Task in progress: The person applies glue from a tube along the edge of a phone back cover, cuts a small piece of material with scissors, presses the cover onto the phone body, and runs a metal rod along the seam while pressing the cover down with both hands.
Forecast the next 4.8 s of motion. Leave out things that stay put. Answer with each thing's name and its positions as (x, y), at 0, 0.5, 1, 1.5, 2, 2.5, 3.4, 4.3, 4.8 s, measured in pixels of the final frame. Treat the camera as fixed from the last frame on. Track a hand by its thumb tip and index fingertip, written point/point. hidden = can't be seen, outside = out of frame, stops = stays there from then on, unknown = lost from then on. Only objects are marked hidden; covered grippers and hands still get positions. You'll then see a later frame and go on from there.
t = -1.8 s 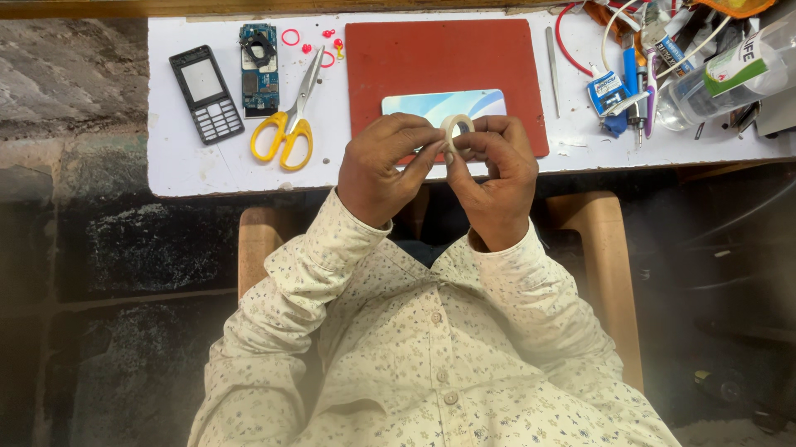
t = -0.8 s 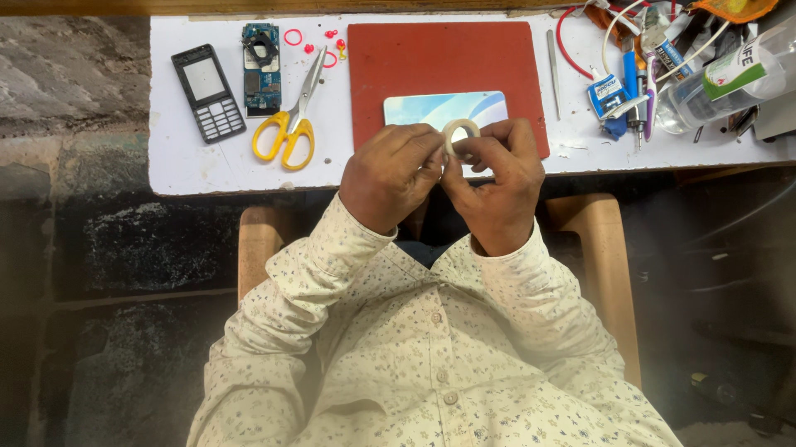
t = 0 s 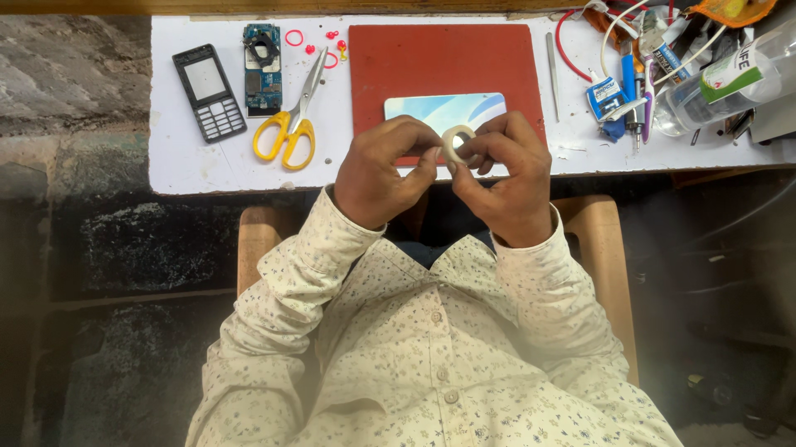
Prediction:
small white tape roll: (459, 143) (456, 144) (456, 144) (456, 146) (458, 142) (458, 145) (461, 164) (430, 133) (425, 137)
left hand: (439, 155)/(436, 146) (438, 153)/(438, 145) (438, 153)/(441, 141) (438, 155)/(444, 143) (440, 158)/(441, 143) (442, 156)/(435, 148) (438, 174)/(436, 170) (444, 158)/(427, 144) (437, 157)/(430, 137)
right hand: (455, 162)/(462, 150) (454, 165)/(458, 152) (453, 166)/(457, 153) (454, 166)/(457, 155) (453, 159)/(462, 153) (445, 160)/(460, 155) (464, 180)/(467, 168) (463, 129)/(457, 115) (449, 147)/(451, 132)

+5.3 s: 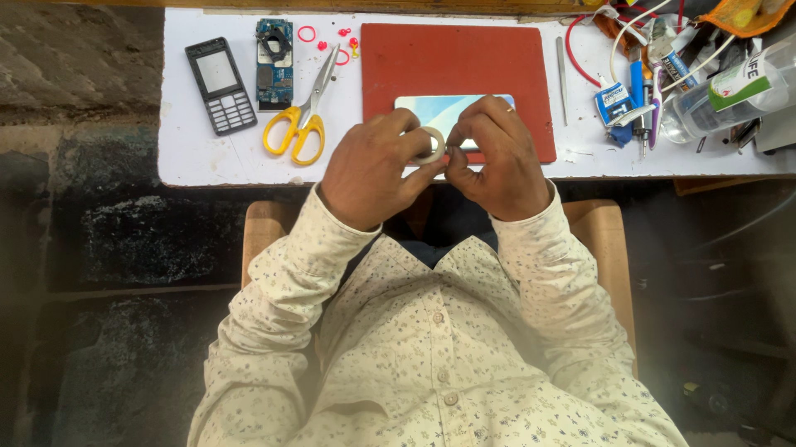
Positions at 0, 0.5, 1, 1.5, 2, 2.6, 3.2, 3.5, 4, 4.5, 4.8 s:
small white tape roll: (428, 145) (405, 146) (306, 96) (311, 90) (331, 90) (337, 97) (300, 90) (309, 89) (311, 88) (296, 72) (319, 71)
yellow-handled scissors: (308, 106) (308, 106) (308, 106) (317, 110) (321, 105) (321, 105) (321, 105) (325, 104) (330, 96) (398, 77) (403, 121)
left hand: (444, 163)/(429, 151) (403, 152)/(387, 153) (297, 96)/(290, 120) (301, 89)/(295, 113) (333, 100)/(316, 105) (349, 108)/(322, 115) (298, 84)/(283, 98) (308, 87)/(297, 98) (310, 84)/(296, 97) (292, 62)/(305, 71) (311, 68)/(321, 82)
right hand: (451, 148)/(460, 141) (429, 144)/(434, 140) (362, 128)/(363, 116) (290, 168)/(294, 140) (366, 86)/(368, 80) (363, 88)/(374, 95) (322, 140)/(327, 118) (312, 151)/(326, 131) (325, 128)/(346, 97) (404, 119)/(395, 101) (445, 158)/(399, 161)

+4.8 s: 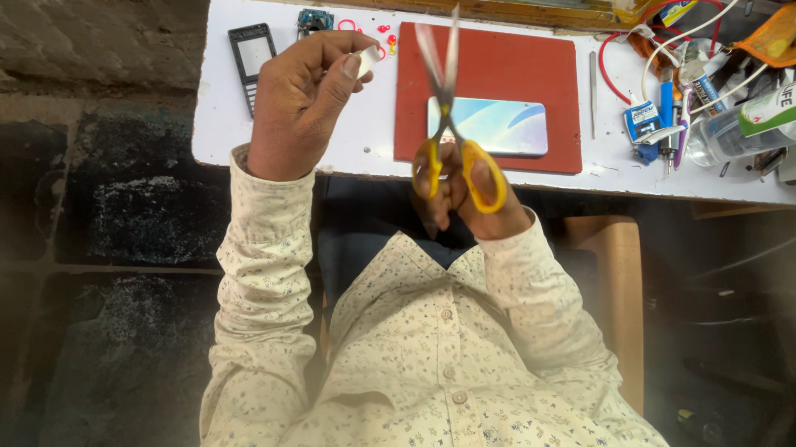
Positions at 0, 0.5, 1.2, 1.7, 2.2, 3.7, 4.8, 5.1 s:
small white tape roll: (359, 65) (380, 78) (376, 84) (375, 84) (368, 89) (377, 86) stops
yellow-handled scissors: (446, 118) (417, 144) (411, 144) (411, 145) (408, 151) (412, 156) (424, 150) (413, 160)
left hand: (354, 61)/(360, 75) (380, 74)/(380, 89) (381, 80)/(376, 92) (377, 86)/(374, 95) (368, 90)/(360, 107) (371, 88)/(371, 99) stops
right hand: (475, 160)/(426, 159) (430, 201)/(414, 180) (420, 198)/(415, 178) (420, 198)/(417, 183) (416, 201)/(414, 190) (418, 208)/(415, 189) (423, 203)/(423, 194) (416, 222)/(414, 196)

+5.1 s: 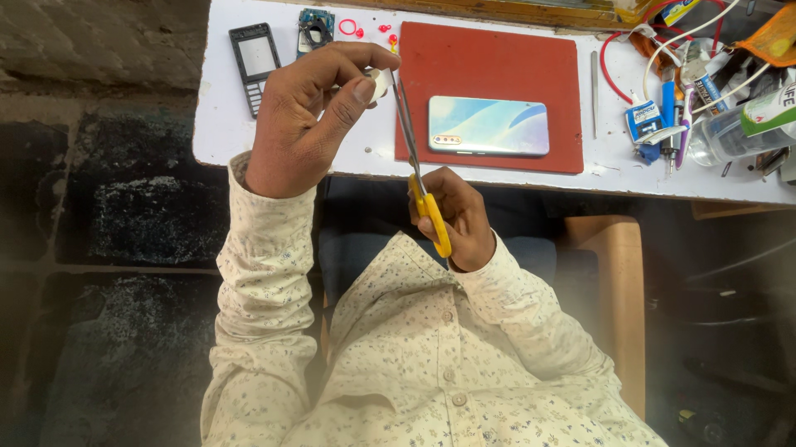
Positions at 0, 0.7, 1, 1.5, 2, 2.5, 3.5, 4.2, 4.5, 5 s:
small white tape roll: (377, 84) (380, 91) (381, 91) (381, 93) (380, 92) (380, 92) (384, 73) (340, 63) stops
yellow-handled scissors: (414, 160) (411, 160) (411, 161) (412, 161) (411, 159) (411, 158) (437, 143) (489, 114) (432, 132) (440, 146)
tiny piece of white tape: hidden hidden hidden hidden hidden hidden (419, 71) (484, 39) (434, 51) (477, 84)
left hand: (369, 86)/(370, 99) (376, 94)/(380, 104) (376, 96)/(381, 104) (376, 97)/(381, 105) (375, 96)/(377, 105) (375, 96)/(379, 105) (385, 81)/(375, 85) (362, 38)/(355, 34) (450, 112)/(446, 107) (461, 139)/(442, 130)
right hand: (417, 222)/(415, 196) (417, 216)/(417, 196) (417, 215)/(417, 195) (418, 215)/(418, 196) (419, 214)/(419, 195) (419, 212)/(419, 193) (445, 185)/(451, 169) (483, 162)/(490, 154) (432, 184)/(435, 168) (506, 97)/(547, 75)

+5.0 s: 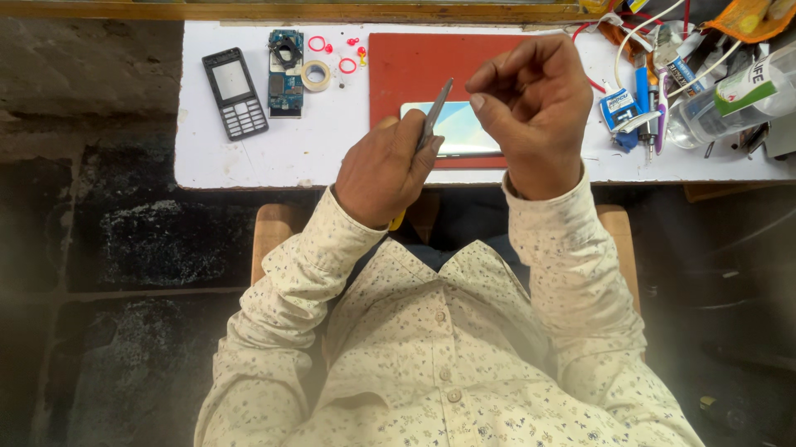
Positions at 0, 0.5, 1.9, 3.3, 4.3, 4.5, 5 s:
yellow-handled scissors: (417, 151) (426, 155) (364, 111) (351, 92) stops
iridescent light-blue smartphone: (460, 129) (460, 129) (460, 129) (469, 107) (477, 98) stops
tiny piece of white tape: (448, 87) (464, 99) (493, 95) (506, 134) (465, 105) stops
left hand: (438, 142)/(418, 135) (444, 153)/(421, 146) (393, 98)/(370, 97) (418, 120)/(412, 101) (441, 107)/(441, 90) (443, 107)/(443, 92) (449, 107)/(442, 93)
right hand: (476, 98)/(512, 73) (473, 99)/(514, 66) (504, 98)/(537, 66) (533, 182)/(549, 144) (496, 153)/(505, 129) stops

